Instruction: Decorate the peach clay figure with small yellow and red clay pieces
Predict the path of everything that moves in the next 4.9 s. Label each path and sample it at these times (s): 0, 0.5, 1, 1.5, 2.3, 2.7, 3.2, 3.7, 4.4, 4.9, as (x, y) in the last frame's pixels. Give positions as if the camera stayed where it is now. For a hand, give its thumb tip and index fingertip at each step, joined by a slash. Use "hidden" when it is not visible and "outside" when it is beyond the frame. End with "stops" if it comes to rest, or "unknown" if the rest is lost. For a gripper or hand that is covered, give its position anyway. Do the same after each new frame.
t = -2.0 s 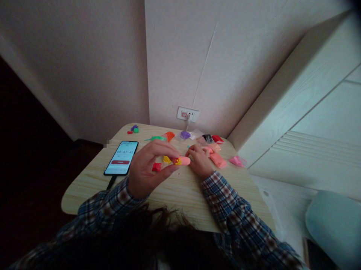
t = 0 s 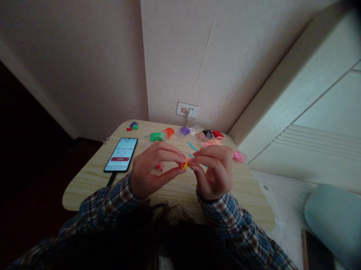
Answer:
peach clay figure: (185, 164) (185, 163) (185, 164) (184, 163) (184, 162) (177, 151) (180, 157) stops
left hand: (187, 170)/(186, 164) (186, 169)/(186, 163) (185, 171)/(185, 163) (186, 170)/(186, 161) (184, 167)/(183, 160) (176, 155)/(175, 149) (177, 158)/(177, 152) stops
right hand: (194, 164)/(190, 162) (194, 165)/(189, 163) (196, 168)/(190, 164) (197, 167)/(191, 163) (207, 168)/(194, 156) (192, 149)/(189, 151) (189, 151)/(187, 153) (190, 142)/(190, 144) (196, 142)/(203, 131) (197, 145)/(203, 135)

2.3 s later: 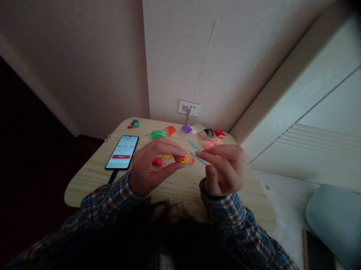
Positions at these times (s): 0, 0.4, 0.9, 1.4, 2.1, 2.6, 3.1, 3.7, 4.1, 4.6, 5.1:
peach clay figure: (186, 160) (180, 149) (182, 154) (182, 153) (182, 153) (182, 153) (182, 153) (179, 154) stops
left hand: (186, 165)/(185, 157) (177, 153)/(177, 146) (179, 156)/(179, 150) (178, 158)/(178, 150) (177, 157)/(178, 150) (178, 157)/(178, 151) (181, 157)/(179, 151) (183, 162)/(177, 153) (181, 159)/(178, 149) (185, 165)/(180, 154) (185, 160)/(180, 152)
right hand: (210, 166)/(197, 153) (193, 148)/(191, 149) (190, 150)/(188, 151) (192, 140)/(192, 142) (198, 140)/(205, 129) (199, 143)/(206, 132) (191, 151)/(204, 135) (191, 155)/(200, 145) (192, 153)/(201, 143) (188, 158)/(196, 146) (185, 158)/(186, 150)

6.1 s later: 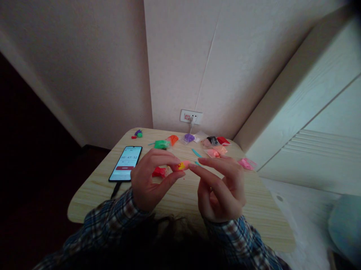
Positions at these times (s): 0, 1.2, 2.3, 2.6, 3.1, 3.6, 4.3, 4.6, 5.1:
peach clay figure: (181, 166) (186, 162) (189, 164) (189, 165) (188, 166) (188, 166) (188, 174) (189, 175) (187, 179)
left hand: (184, 170)/(179, 165) (183, 165)/(185, 161) (189, 168)/(189, 163) (188, 167)/(187, 159) (190, 169)/(190, 163) (189, 168)/(189, 163) (189, 173)/(190, 167) (189, 176)/(190, 168) (189, 173)/(187, 173)
right hand: (205, 178)/(191, 169) (193, 168)/(187, 154) (194, 169)/(191, 164) (193, 170)/(192, 164) (191, 171)/(191, 165) (191, 172)/(192, 167) (186, 180)/(184, 160) (185, 179)/(185, 166) (185, 187)/(184, 167)

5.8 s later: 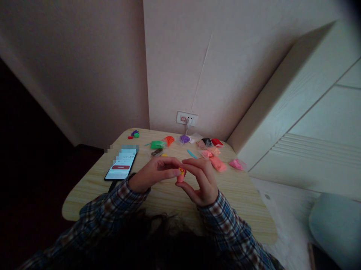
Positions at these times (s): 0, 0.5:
left hand: (184, 174)/(184, 172) (185, 182)/(183, 187)

